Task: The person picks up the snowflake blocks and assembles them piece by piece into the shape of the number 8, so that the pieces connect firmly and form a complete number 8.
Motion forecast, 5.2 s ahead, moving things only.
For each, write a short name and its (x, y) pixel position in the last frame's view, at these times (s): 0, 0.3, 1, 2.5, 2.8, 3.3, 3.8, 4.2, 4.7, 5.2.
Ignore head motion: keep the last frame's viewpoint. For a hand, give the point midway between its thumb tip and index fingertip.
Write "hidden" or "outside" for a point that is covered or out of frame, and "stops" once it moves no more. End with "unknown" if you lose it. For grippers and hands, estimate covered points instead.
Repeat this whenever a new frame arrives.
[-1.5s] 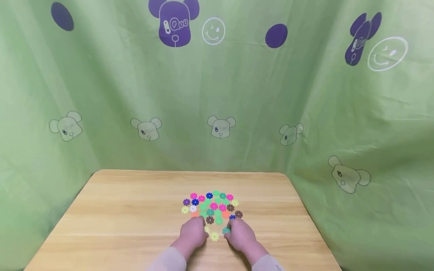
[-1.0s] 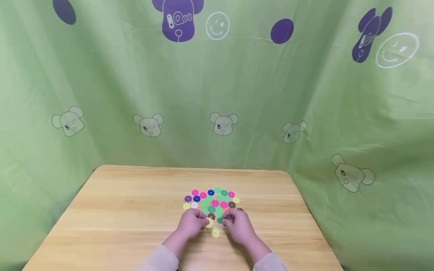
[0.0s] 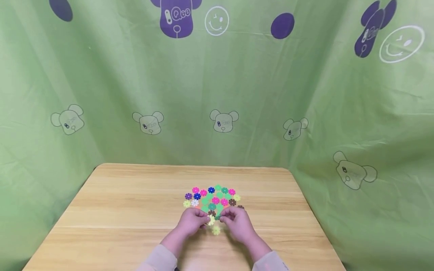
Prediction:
yellow snowflake block: (216, 230) (216, 230) (216, 230) (216, 229) (218, 230) (223, 221) (221, 214) stops
right hand: (231, 216) (230, 215) (229, 215) (226, 228) (228, 230) (232, 221) (231, 214) stops

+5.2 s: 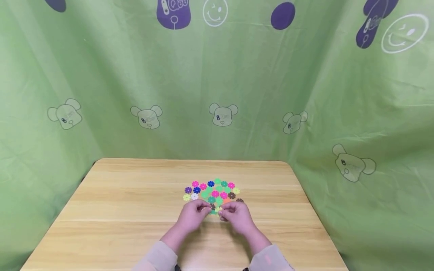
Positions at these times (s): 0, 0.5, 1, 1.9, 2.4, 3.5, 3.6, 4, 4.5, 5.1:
teal snowflake block: (214, 212) hidden hidden hidden hidden (207, 213) (208, 214) (207, 218) stops
yellow snowflake block: (218, 209) (214, 209) (214, 208) (214, 209) (213, 207) (213, 207) (213, 208) (212, 211) stops
blue snowflake block: hidden hidden (233, 205) (235, 208) (224, 207) (218, 206) (218, 206) (216, 207) stops
right hand: (230, 210) (238, 202) (244, 203) (245, 208) (237, 205) (230, 206) (229, 206) (228, 207) (249, 196) (249, 198)

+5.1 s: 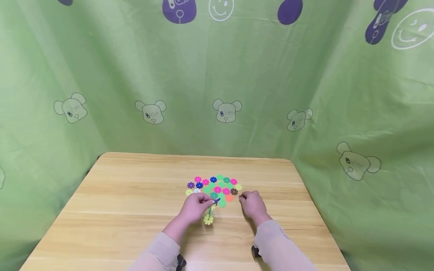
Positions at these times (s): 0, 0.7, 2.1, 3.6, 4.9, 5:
brown snowflake block: (241, 197) (232, 201) (221, 198) (213, 199) stops
right hand: (252, 195) (244, 200) (234, 196) (233, 201) stops

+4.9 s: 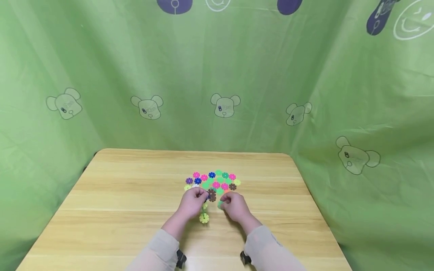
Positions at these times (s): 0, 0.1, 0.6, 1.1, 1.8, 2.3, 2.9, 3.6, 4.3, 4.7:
light green snowflake block: (220, 204) (220, 201) (218, 192) (217, 193) (214, 195) (210, 194) stops
orange snowflake block: (226, 193) (226, 193) (226, 193) (226, 193) (226, 193) (226, 193) (228, 198) (228, 204) (222, 190) (221, 190)
right hand: (231, 201) (231, 198) (232, 191) (229, 193) (228, 196) (241, 189) (239, 199) (239, 200) (234, 187) (234, 187)

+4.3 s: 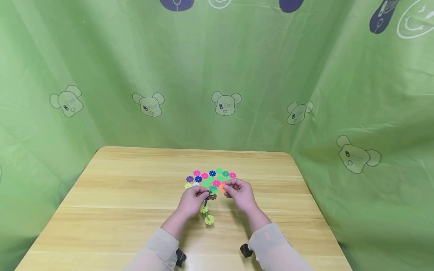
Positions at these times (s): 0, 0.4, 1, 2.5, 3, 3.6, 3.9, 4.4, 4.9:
orange snowflake block: (222, 188) (221, 188) (221, 186) (214, 192) (215, 191) stops
brown snowflake block: (233, 184) (233, 184) (233, 184) (233, 184) (233, 186) (237, 195) (237, 196) (226, 192) (220, 188)
right hand: (235, 185) (234, 185) (234, 184) (245, 182) (242, 189) (247, 193) (245, 196) (239, 190) (234, 187)

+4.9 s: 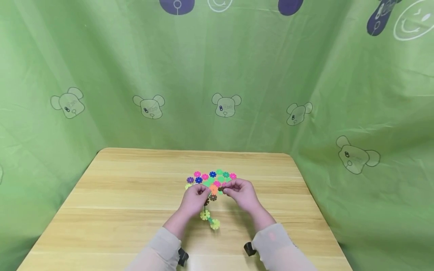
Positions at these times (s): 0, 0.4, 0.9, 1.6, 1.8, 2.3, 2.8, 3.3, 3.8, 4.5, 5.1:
yellow snowflake block: (215, 224) (214, 226) (214, 228) (221, 230) (225, 227) (226, 224) (227, 223) (228, 225) (227, 225) (227, 225) (223, 224)
teal snowflake block: (210, 220) (210, 221) (209, 224) (216, 226) (219, 225) (220, 223) (221, 222) (222, 224) (221, 224) (221, 224) (218, 223)
yellow snowflake block: (205, 215) (204, 216) (204, 218) (210, 222) (213, 221) (213, 220) (214, 220) (215, 221) (214, 222) (214, 221) (211, 221)
blue snowflake block: (205, 208) (204, 209) (204, 210) (209, 214) (210, 215) (210, 213) (211, 213) (212, 215) (211, 215) stops
yellow snowflake block: (238, 181) (238, 181) (238, 181) (238, 181) (237, 181) (237, 181) (236, 190) (237, 195) (238, 199) (239, 197) (222, 186)
right hand: (234, 188) (232, 189) (231, 190) (231, 191) (236, 186) (249, 187) (248, 189) (249, 194) (247, 198) (245, 199) (235, 182)

